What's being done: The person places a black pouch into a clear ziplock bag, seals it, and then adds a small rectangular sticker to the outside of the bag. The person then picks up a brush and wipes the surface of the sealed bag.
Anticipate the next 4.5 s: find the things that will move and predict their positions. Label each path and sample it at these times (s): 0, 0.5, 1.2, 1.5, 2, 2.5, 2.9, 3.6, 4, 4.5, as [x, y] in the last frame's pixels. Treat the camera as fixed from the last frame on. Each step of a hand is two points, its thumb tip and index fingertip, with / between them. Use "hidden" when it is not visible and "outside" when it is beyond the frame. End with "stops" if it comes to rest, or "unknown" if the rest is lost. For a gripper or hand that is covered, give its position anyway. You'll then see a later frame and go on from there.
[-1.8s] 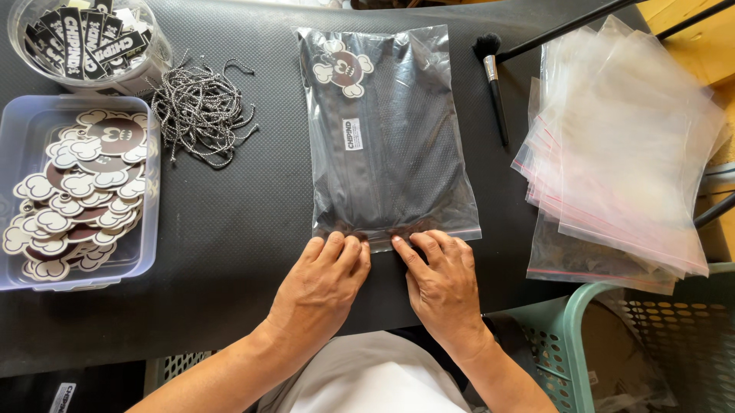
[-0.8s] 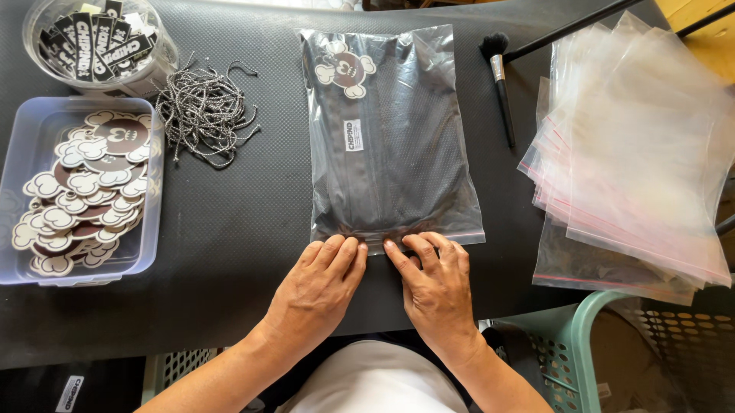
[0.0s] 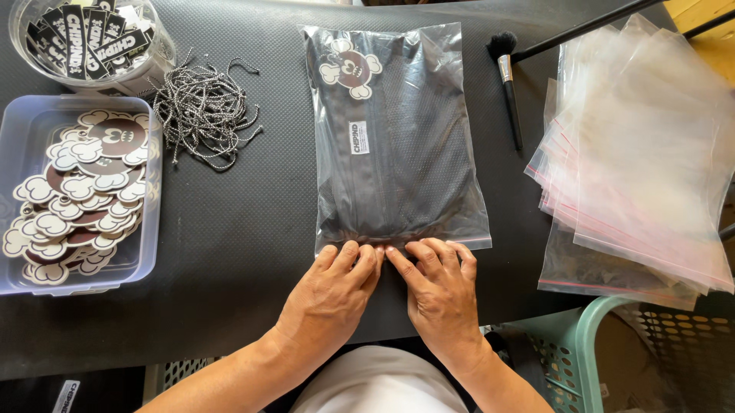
left hand: [362, 277]/[379, 247] [353, 278]/[366, 249] [339, 279]/[327, 270] [341, 282]/[326, 258] [341, 273]/[334, 250] [335, 272]/[335, 258] [349, 260]/[348, 252] [339, 260]/[346, 256] [338, 264]/[343, 256] [335, 279]/[352, 253]
right hand: [415, 267]/[389, 250] [420, 270]/[399, 248] [454, 268]/[439, 246] [454, 264]/[440, 247] [441, 260]/[448, 246] [431, 252]/[426, 247] [432, 249]/[429, 245] [398, 268]/[383, 253] stops

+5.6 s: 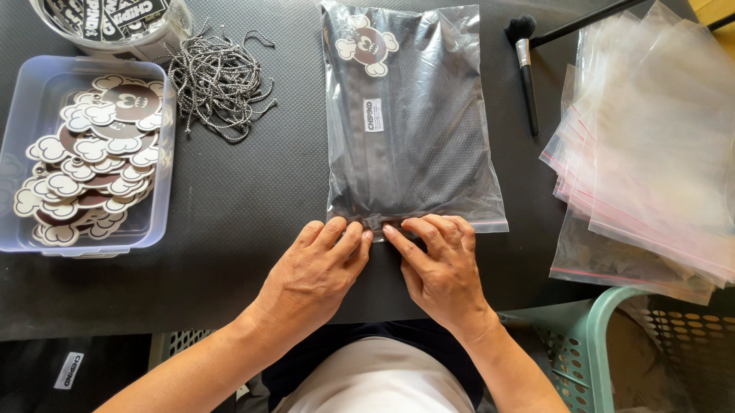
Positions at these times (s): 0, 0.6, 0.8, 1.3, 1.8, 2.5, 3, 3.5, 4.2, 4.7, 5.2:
left hand: [352, 256]/[368, 231] [352, 256]/[366, 228] [348, 257]/[366, 228] [347, 256]/[366, 230] [359, 260]/[370, 233] [364, 261]/[371, 228] [372, 252]/[371, 230] [385, 233]/[388, 215] [393, 251]/[395, 238] [389, 254]/[397, 237] [382, 257]/[394, 228]
right hand: [403, 247]/[386, 229] [401, 247]/[388, 232] [400, 246]/[388, 231] [403, 249]/[385, 233] [401, 247]/[384, 233] [426, 244]/[424, 221] [429, 232]/[426, 226] [430, 236]/[427, 230] [432, 241]/[425, 228] [426, 244]/[416, 228] [415, 248]/[413, 228]

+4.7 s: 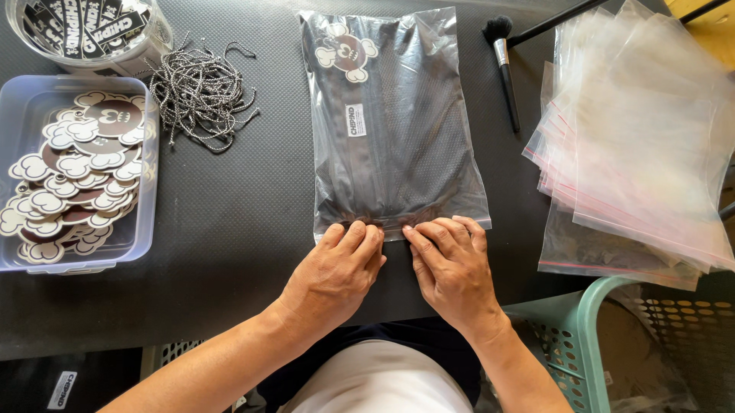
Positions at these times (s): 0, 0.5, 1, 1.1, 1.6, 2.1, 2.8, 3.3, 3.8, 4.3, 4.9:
clear ziplock bag containing a black pouch: [392, 125] [393, 124] [396, 126] [396, 126] [399, 131] [397, 138] [393, 140] [390, 148] [395, 168] [408, 151] [411, 153]
left hand: [377, 256]/[384, 239] [371, 260]/[381, 230] [377, 254]/[381, 228] [383, 256]/[380, 228] [379, 268]/[373, 235] [374, 267]/[350, 241] [357, 201]/[311, 158] [342, 197]/[320, 194] [339, 101]/[327, 106] [328, 100]/[313, 36] [328, 102]/[313, 32]
right hand: [414, 245]/[403, 229] [402, 249]/[400, 230] [394, 254]/[394, 231] [394, 253]/[393, 230] [388, 256]/[387, 234] [400, 252]/[396, 234] [470, 205]/[492, 185] [468, 188]/[481, 185] [455, 193]/[463, 160] [468, 194]/[482, 168] [467, 193]/[483, 167]

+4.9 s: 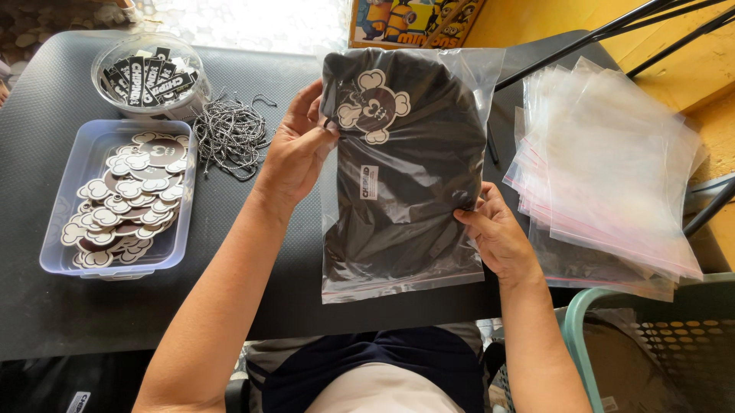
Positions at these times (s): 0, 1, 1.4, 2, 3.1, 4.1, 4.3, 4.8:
clear ziplock bag containing a black pouch: [405, 176] [388, 169] [389, 170] [380, 170] stops
left hand: [337, 136]/[326, 84] [361, 267]/[360, 252] [367, 252]/[363, 248] [370, 251]/[363, 245] [184, 95]/[173, 76] unknown
right hand: [456, 212]/[468, 189] [394, 269]/[403, 247] [374, 259]/[389, 249] [383, 243]/[384, 238] [377, 248]/[382, 239] [376, 247]/[384, 233] [383, 260]/[395, 237] [404, 293]/[398, 309]

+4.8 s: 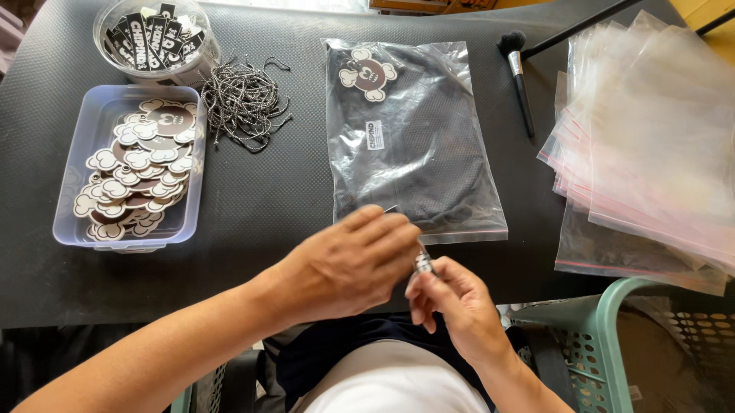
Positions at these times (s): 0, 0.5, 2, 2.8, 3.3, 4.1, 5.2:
black rectangular sticker with white lettering: [421, 262] [407, 277] [397, 252] [392, 200] [386, 195] [387, 188] [387, 188]
left hand: [401, 270]/[414, 252] [380, 235]/[370, 243] [379, 237]/[387, 230] [374, 238]/[379, 235] [373, 237]/[379, 235] [376, 252]/[384, 237] [355, 250]/[362, 255]
right hand: [424, 276]/[416, 293] [431, 305]/[420, 325] [407, 279]/[389, 286] [399, 277]/[398, 268] [380, 286]/[381, 261] [424, 258]/[422, 242] [421, 245]/[405, 243]

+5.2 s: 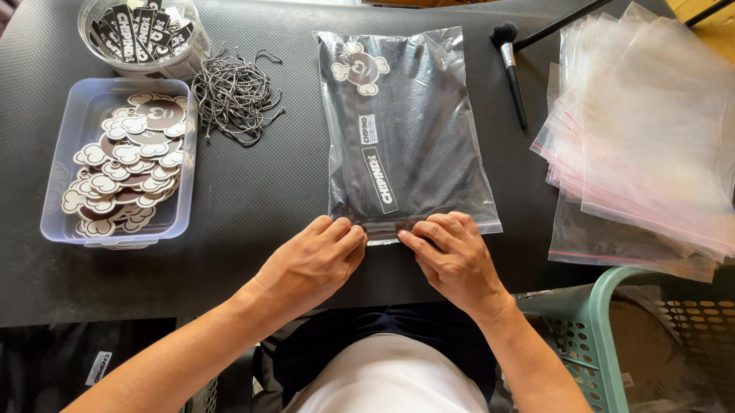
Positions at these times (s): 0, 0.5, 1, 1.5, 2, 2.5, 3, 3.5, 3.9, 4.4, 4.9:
black makeup brush with silver band: [512, 71] [512, 71] [512, 71] [512, 71] [512, 71] [512, 71] [512, 71] [512, 71] [512, 71] [510, 73] [454, 70]
left hand: [349, 243]/[356, 248] [350, 245]/[358, 246] [350, 253]/[360, 246] [354, 258]/[363, 243] [357, 256]/[368, 235] [367, 259]/[366, 242] [369, 262]/[351, 240] [356, 237]/[332, 210] [339, 183]/[319, 150] [340, 154]/[314, 135] [334, 105]/[322, 106]
right hand: [414, 237]/[399, 235] [415, 238]/[398, 236] [414, 244]/[398, 236] [406, 249]/[392, 234] [392, 254]/[381, 234] [388, 255]/[383, 235] [407, 250]/[404, 235] [460, 215]/[478, 189] [470, 179]/[477, 178] [507, 112]/[531, 95] [488, 96]/[473, 88]

